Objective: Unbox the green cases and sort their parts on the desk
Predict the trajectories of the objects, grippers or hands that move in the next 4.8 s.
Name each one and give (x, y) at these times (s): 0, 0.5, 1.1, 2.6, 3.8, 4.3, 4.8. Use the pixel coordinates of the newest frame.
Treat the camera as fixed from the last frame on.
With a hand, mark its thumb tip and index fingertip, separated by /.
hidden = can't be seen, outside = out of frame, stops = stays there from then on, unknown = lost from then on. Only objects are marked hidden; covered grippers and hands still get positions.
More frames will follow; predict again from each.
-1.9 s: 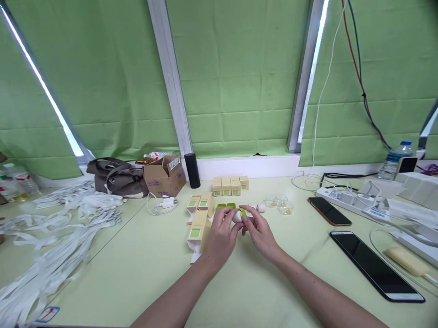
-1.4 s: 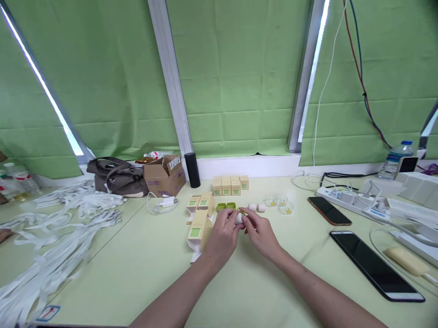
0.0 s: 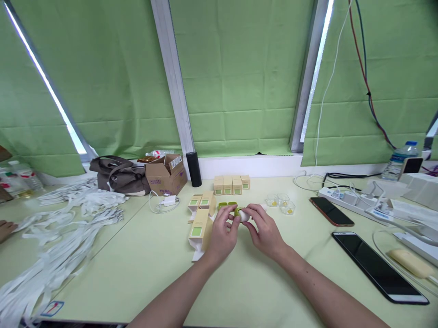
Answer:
white rounded insert: (244, 215) (244, 217) (242, 217) (260, 201) (264, 188) (260, 197) (261, 199)
right hand: (248, 220)/(241, 210) (246, 223)/(238, 210) (247, 222)/(236, 209) (263, 201)/(258, 198) (267, 191)/(262, 185) (266, 199)/(258, 198) (265, 201)/(258, 198)

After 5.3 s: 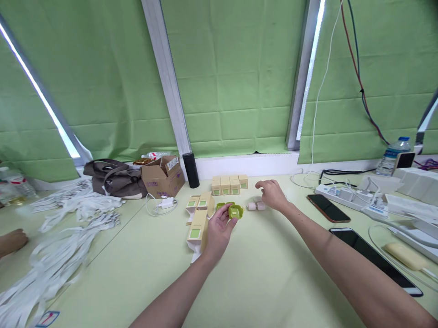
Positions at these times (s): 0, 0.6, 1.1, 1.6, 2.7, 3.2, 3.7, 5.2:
green case shell: (235, 211) (237, 211) (240, 216) (244, 217) stops
small yellow loop: hidden (246, 214) (243, 220) (237, 212) (236, 218) (238, 220) (238, 220) hidden
left hand: (239, 217)/(233, 204) (240, 218)/(231, 207) (235, 214)/(241, 225) (239, 221)/(237, 215) (238, 220)/(238, 219) (241, 223)/(239, 222) (242, 223)/(241, 220) (240, 226)/(242, 214)
right hand: (263, 195)/(255, 190) (241, 229)/(243, 210) (240, 228)/(243, 211) (241, 223)/(242, 209) (242, 226)/(240, 211) (242, 228)/(238, 211) (242, 227)/(238, 210) (250, 219)/(243, 219)

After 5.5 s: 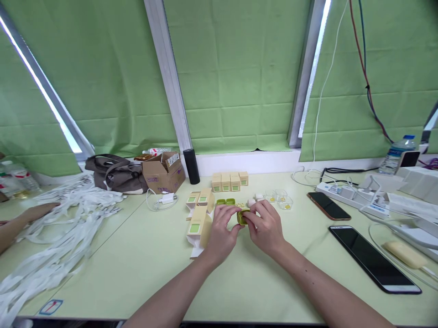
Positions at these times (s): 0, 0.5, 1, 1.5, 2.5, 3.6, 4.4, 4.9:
green case shell: (242, 217) (243, 216) (243, 215) (242, 214) (228, 203) (234, 213) stops
left hand: (239, 223)/(242, 211) (238, 221)/(242, 210) (239, 221)/(241, 209) (239, 219)/(238, 206) (222, 201)/(226, 210) (226, 219)/(232, 226) (226, 216)/(231, 222) (224, 217)/(230, 221)

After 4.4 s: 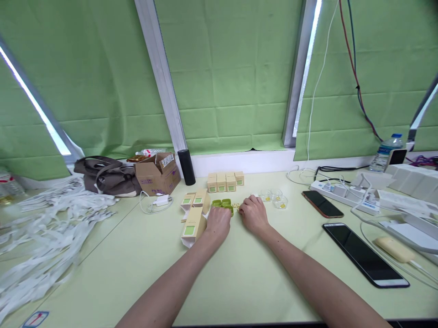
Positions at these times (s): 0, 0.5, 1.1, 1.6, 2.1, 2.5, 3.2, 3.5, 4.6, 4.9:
small tan carton with green label: (240, 179) (240, 179) (240, 179) (240, 179) (240, 179) (240, 179) (240, 179) (239, 179) (243, 175) (245, 198)
left hand: (221, 218)/(227, 223) (220, 219)/(226, 222) (223, 225)/(224, 229) (225, 226)/(223, 227) (226, 227)/(223, 232) (226, 227)/(222, 232) (228, 227)/(223, 232) (229, 226)/(223, 231) (229, 225)/(225, 231) (232, 214)/(231, 206)
right hand: (242, 209)/(241, 212) (242, 209)/(241, 212) (268, 193)/(265, 195) (267, 194)/(264, 196) (260, 186)/(255, 183) (254, 184)/(249, 177) (245, 185)/(241, 173) (242, 184)/(240, 173) (244, 175)/(250, 166) (251, 188)/(254, 185)

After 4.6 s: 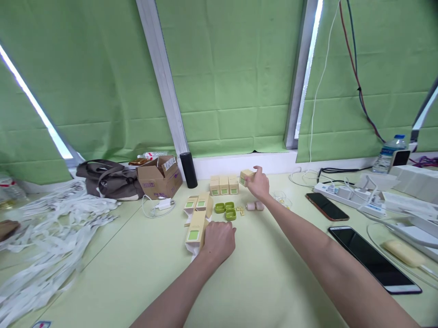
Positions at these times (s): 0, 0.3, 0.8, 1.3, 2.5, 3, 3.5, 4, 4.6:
small tan carton with green label: (246, 178) (250, 202) (245, 216) (242, 223) (247, 223) (241, 218) (239, 218) (240, 222) (241, 223)
left hand: (233, 229)/(229, 235) (236, 218)/(235, 210) (241, 219)/(231, 204) (240, 231)/(238, 212) (236, 232)/(234, 212) (236, 225)/(237, 215) (239, 225)/(238, 215) (239, 228)/(242, 216) (240, 232)/(242, 218)
right hand: (247, 178)/(253, 169) (256, 192)/(258, 188) (249, 217)/(250, 209) (249, 231)/(245, 215) (253, 232)/(247, 213) (251, 225)/(248, 204) (251, 223)/(247, 206) (251, 223)/(246, 208) (254, 227)/(248, 207)

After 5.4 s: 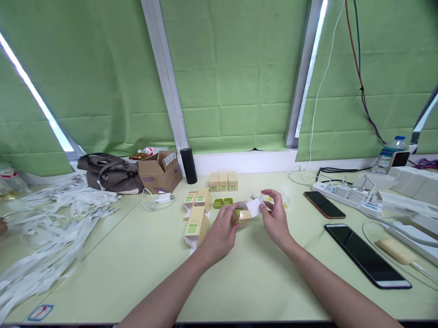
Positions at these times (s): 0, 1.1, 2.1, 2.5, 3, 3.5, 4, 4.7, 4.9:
small tan carton with green label: (242, 213) (236, 214) (229, 204) (229, 205) (235, 211) (227, 205) stops
green case with white insert and loop: hidden (242, 213) (260, 205) (262, 225) (252, 231) hidden hidden (258, 217) (255, 221)
left hand: (236, 224)/(241, 206) (233, 224)/(239, 202) (225, 214)/(224, 193) (225, 215)/(227, 195) (232, 219)/(240, 204) (227, 213)/(223, 195) (228, 213)/(223, 194) stops
right hand: (262, 202)/(264, 193) (248, 214)/(246, 213) (266, 198)/(268, 200) (256, 211)/(251, 210) (243, 228)/(230, 219) (261, 224)/(252, 226) (265, 224)/(262, 228) (255, 221)/(252, 208) (254, 228)/(250, 214)

